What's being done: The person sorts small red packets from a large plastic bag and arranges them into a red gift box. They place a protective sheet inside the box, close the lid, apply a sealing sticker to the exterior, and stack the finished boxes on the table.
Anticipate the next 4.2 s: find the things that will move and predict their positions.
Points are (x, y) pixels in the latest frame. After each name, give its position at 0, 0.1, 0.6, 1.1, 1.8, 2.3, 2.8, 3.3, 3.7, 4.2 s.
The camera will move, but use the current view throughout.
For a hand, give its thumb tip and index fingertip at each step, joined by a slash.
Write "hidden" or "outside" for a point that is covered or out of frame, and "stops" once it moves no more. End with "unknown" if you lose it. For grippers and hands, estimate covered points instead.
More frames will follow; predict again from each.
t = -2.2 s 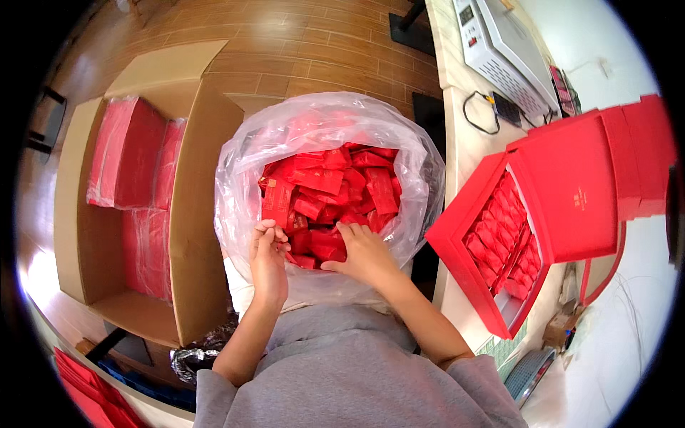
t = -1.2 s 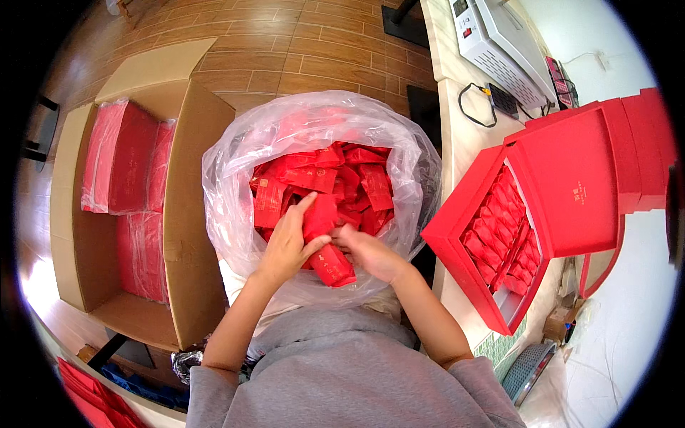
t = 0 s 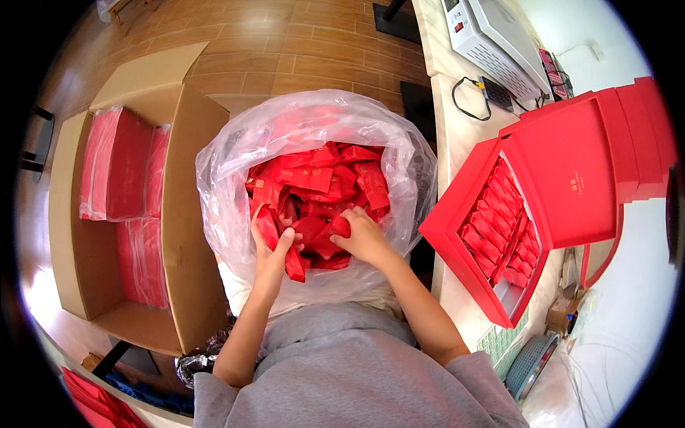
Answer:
bunch of red packets: (278, 242) (281, 244) (314, 235) (293, 237) (309, 236) (315, 240) (369, 241) (404, 260) (487, 284) (515, 300)
left hand: (290, 229)/(267, 211) (295, 234)/(265, 204) (340, 255)/(301, 197) (296, 228)/(294, 217) (305, 226)/(298, 205) (281, 219)/(313, 204) (335, 221)/(353, 200) (402, 239)/(400, 186) (435, 245)/(441, 213) (411, 259)/(418, 255)
right hand: (333, 239)/(344, 216) (333, 229)/(346, 212) (319, 215)/(333, 220) (314, 281)/(312, 236) (338, 232)/(325, 213) (343, 248)/(326, 240) (377, 269)/(372, 238) (422, 260)/(369, 259) (485, 291)/(466, 308) (516, 316)/(526, 305)

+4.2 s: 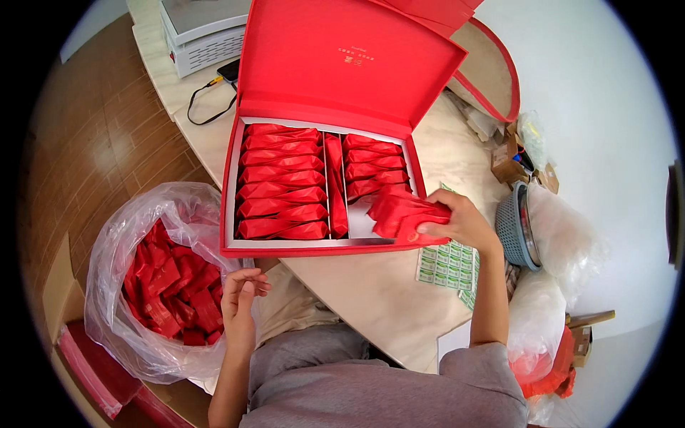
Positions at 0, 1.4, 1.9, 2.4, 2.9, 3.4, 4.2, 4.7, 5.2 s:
bunch of red packets: (407, 216) (385, 209) stops
small bunch of red packets: hidden hidden (159, 281) (171, 305) (168, 297) (260, 271) (377, 223) (388, 231) (388, 231)
left hand: (247, 283)/(255, 272) (181, 323)/(180, 316) (167, 330)/(165, 321) (161, 305)/(163, 292) (152, 307)/(148, 291) (221, 288)/(214, 244) (342, 209)/(374, 187) (352, 265)/(365, 236) (386, 245)/(384, 203)
right hand: (419, 231)/(429, 207) (171, 274)/(147, 257) (166, 270)/(141, 257) (196, 328)/(168, 309) (195, 312)/(187, 291) (306, 285)/(300, 257) (405, 228)/(396, 211) (417, 255)/(414, 232) (408, 235)/(407, 217)

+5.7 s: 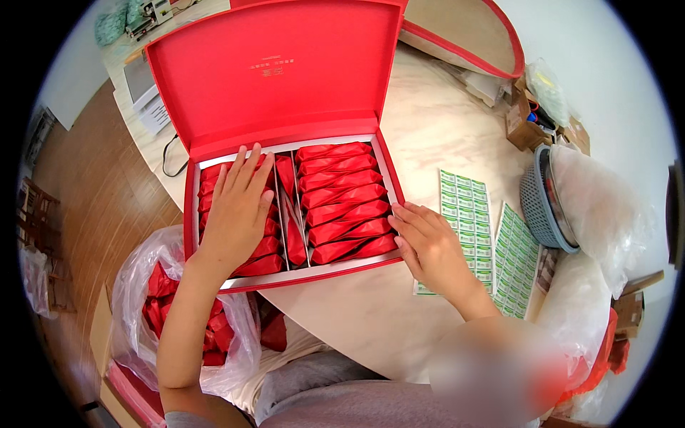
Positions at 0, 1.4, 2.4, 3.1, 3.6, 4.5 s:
translucent protective sheet with gold lettering: (466, 365) (466, 365) (466, 365) (479, 368) (480, 370) (479, 346)
left hand: (269, 193)/(272, 157) (266, 242)/(272, 222) (320, 176)/(316, 145) (308, 154)/(308, 132) (301, 157)/(306, 140) (402, 265)/(410, 238)
right hand: (403, 238)/(396, 219) (377, 174)/(374, 165) (398, 156)/(390, 150) (517, 329)/(520, 328) (517, 326)/(520, 328) (521, 269)/(517, 266)

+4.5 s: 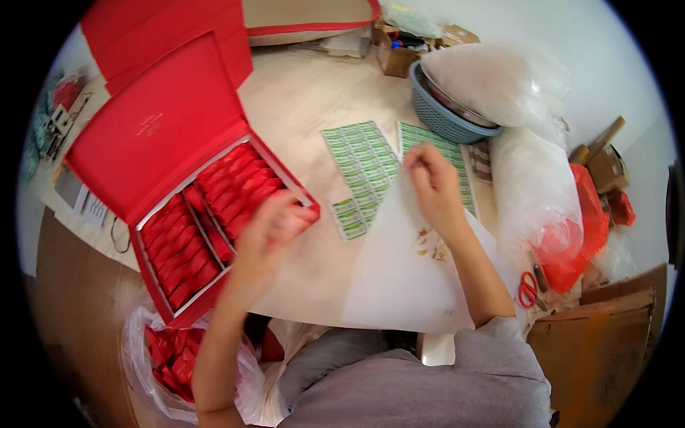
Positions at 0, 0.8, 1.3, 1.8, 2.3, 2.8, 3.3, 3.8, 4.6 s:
red gift box: (193, 193) (193, 193) (184, 185) (192, 238) (211, 234) (193, 229) (169, 167) (190, 255) (193, 246)
translucent protective sheet with gold lettering: (423, 257) (207, 229) (208, 225) hidden hidden hidden hidden hidden hidden
left hand: (292, 217)/(294, 194) (156, 273)/(155, 265) (167, 285)/(139, 270) (140, 304)/(147, 284) (164, 298)/(168, 274) (192, 326)/(176, 301) (214, 328)/(199, 314) (195, 338)/(189, 319) (185, 335)/(193, 314)
right hand: (417, 167)/(411, 166) (283, 147)/(274, 141) (241, 51)/(235, 56) (292, 92)/(281, 101) (301, 153)/(302, 142) (258, 272)/(240, 249) (231, 162)/(252, 102) (246, 195)/(253, 168) (346, 208)/(357, 192)

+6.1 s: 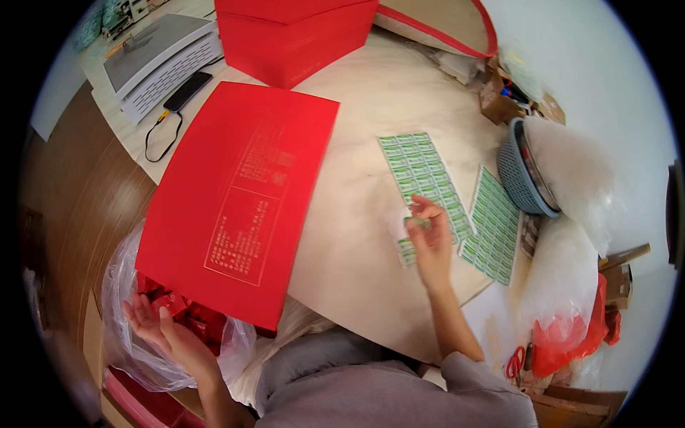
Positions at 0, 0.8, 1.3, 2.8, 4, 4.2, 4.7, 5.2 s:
red gift box: (241, 198) (241, 198) (241, 198) (241, 198) outside hidden hidden hidden
green sealing sticker: (417, 223) (296, 147) (294, 150) (293, 150) hidden hidden hidden hidden
left hand: (161, 306)/(133, 296) (280, 215)/(284, 168) (282, 216)/(283, 170) (256, 167)/(240, 125) unknown
right hand: (405, 222)/(417, 216) (297, 146)/(296, 136) (296, 150)/(296, 139) (299, 159)/(294, 133) (316, 109)/(329, 24) unknown

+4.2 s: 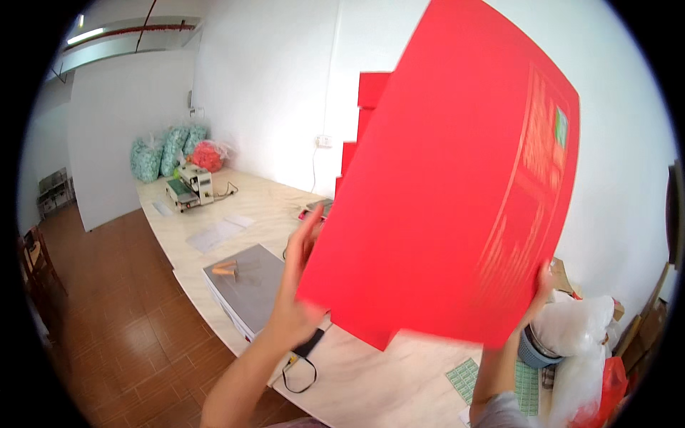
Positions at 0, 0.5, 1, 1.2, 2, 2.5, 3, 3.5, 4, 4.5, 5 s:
red gift box: (449, 187) (417, 59) (417, 50) (411, 53) hidden hidden hidden hidden hidden hidden hidden
left hand: (331, 287)/(311, 230) (286, 382)/(282, 366) outside outside outside unknown
right hand: (544, 267)/(523, 243) (478, 34)/(470, 47) (436, 48)/(483, 32) (430, 50)/(473, 34) (236, 374)/(219, 362) (269, 420)/(258, 411) (314, 418)/(305, 412) outside/(315, 426) outside outside (494, 420)/(475, 353)

